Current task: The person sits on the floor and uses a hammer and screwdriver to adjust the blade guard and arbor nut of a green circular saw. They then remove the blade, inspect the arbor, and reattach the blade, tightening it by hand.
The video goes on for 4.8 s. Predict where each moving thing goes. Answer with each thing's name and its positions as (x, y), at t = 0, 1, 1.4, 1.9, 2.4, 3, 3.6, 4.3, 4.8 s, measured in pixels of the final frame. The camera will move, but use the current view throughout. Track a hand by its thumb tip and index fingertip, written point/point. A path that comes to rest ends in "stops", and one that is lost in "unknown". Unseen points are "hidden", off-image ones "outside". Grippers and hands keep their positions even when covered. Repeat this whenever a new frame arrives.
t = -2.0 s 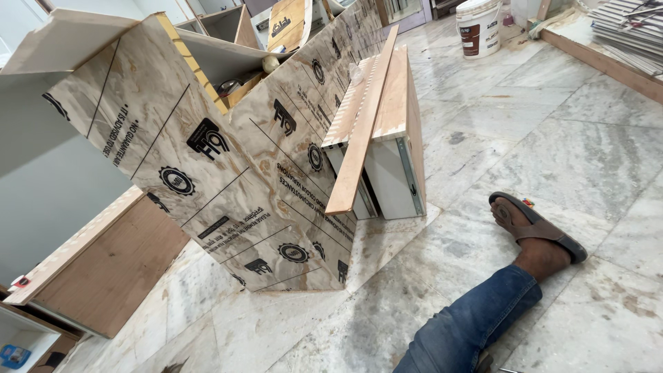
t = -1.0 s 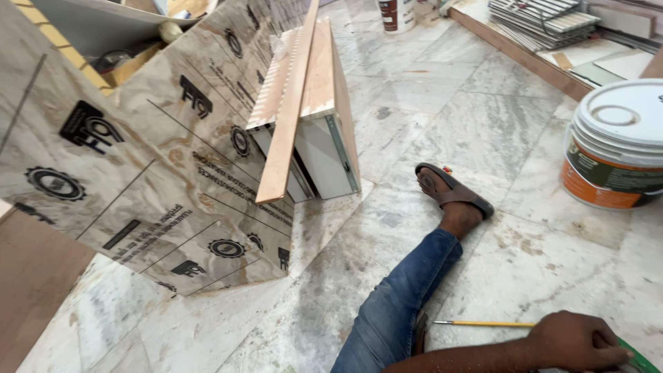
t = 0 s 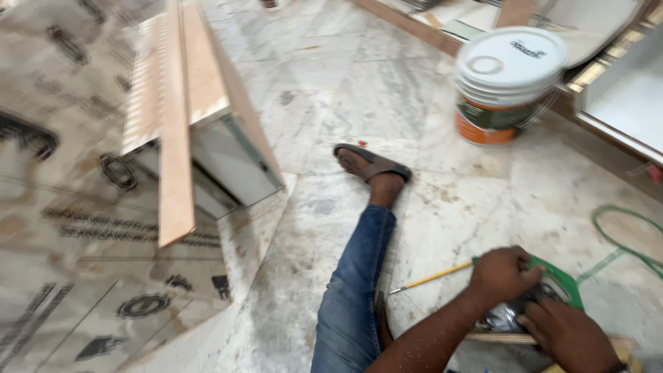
green circular saw: (523, 306) (548, 311) (557, 309) (560, 305) (551, 307) (545, 305) (546, 305) (548, 307) (548, 310)
left hand: (542, 272)/(525, 266) (562, 279)/(552, 276) (558, 272)/(546, 270) (568, 277)/(557, 274) (554, 273)/(540, 269) stops
right hand: (527, 328)/(531, 316) (526, 326)/(535, 335) (531, 325)/(536, 324) (528, 317)/(531, 315) (542, 323)/(543, 322) (548, 334)/(544, 327) (532, 325)/(551, 340) (540, 338)/(544, 328) (528, 329)/(547, 339)

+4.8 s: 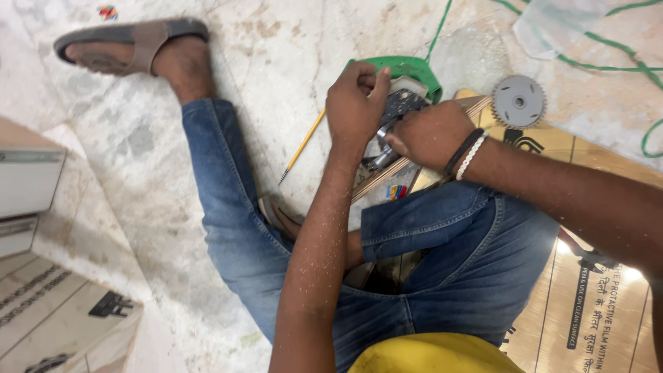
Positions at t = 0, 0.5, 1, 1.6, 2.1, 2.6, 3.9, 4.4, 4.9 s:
right hand: (391, 146)/(411, 139) (406, 148)/(404, 143) (393, 145)/(412, 140) (396, 150)/(403, 136) (409, 151)/(392, 144) (396, 150)/(398, 139) (433, 122)/(435, 118) (525, 154)/(513, 161) (420, 157)/(427, 134)

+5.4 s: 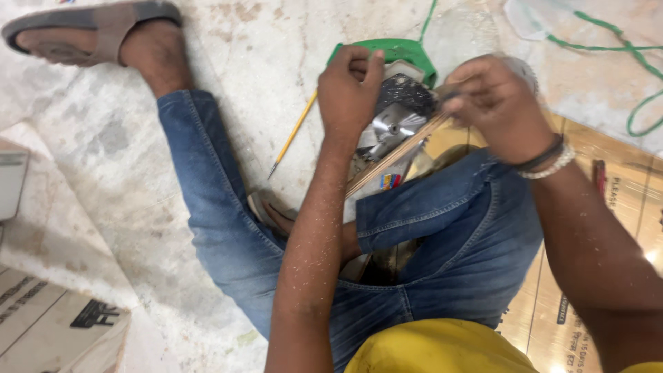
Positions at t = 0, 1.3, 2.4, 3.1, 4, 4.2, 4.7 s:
green circular saw: (392, 102) (414, 95) (366, 101) (363, 104) (396, 89) (392, 85) (390, 83)
matte grey saw blade: (524, 73) (524, 73) (524, 73) (490, 70) (431, 164) (418, 143) (395, 117)
shiny steel saw blade: (394, 128) (403, 129) (544, 154) (570, 153) stops
dark arbor flange washer: (446, 94) hidden (541, 139) stops
left hand: (379, 53)/(366, 58) (395, 132)/(358, 101) (348, 143)/(312, 126) (350, 147)/(320, 138) (370, 127)/(343, 116) (368, 127)/(342, 115) (373, 131)/(344, 116)
right hand: (453, 104)/(459, 84) (435, 143)/(433, 142) (558, 174)/(553, 181) (475, 88)/(519, 61) (448, 174)/(445, 163) (441, 159)/(437, 147) (415, 153)/(424, 127)

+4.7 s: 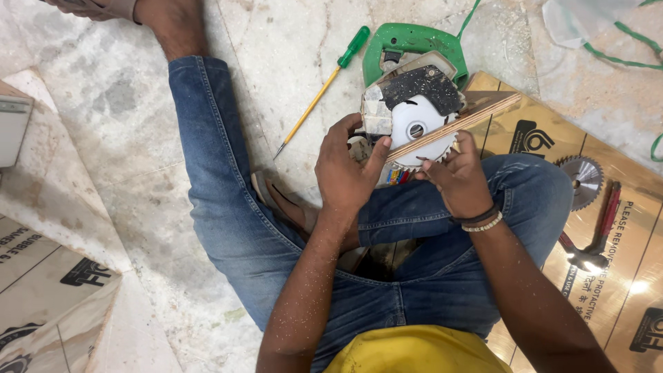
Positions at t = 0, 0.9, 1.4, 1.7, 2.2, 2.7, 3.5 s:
green circular saw: (414, 88) (423, 94) (422, 96) (425, 92) (405, 83) (393, 82) (382, 85)
dark arbor flange washer: (560, 157) (560, 157) (560, 157) (560, 157) (560, 157) (560, 157) (554, 135)
left hand: (388, 140)/(358, 117) (387, 141)/(362, 122) (387, 143)/(364, 124) (386, 142)/(363, 123) (365, 136)/(345, 120) (360, 134)/(342, 122) (353, 136)/(338, 127)
right hand: (427, 161)/(441, 133) (420, 153)/(446, 137) (496, 154)/(499, 142) (630, 171)/(629, 170) (562, 195)/(563, 190) (546, 174)/(551, 161) (542, 152)/(546, 137)

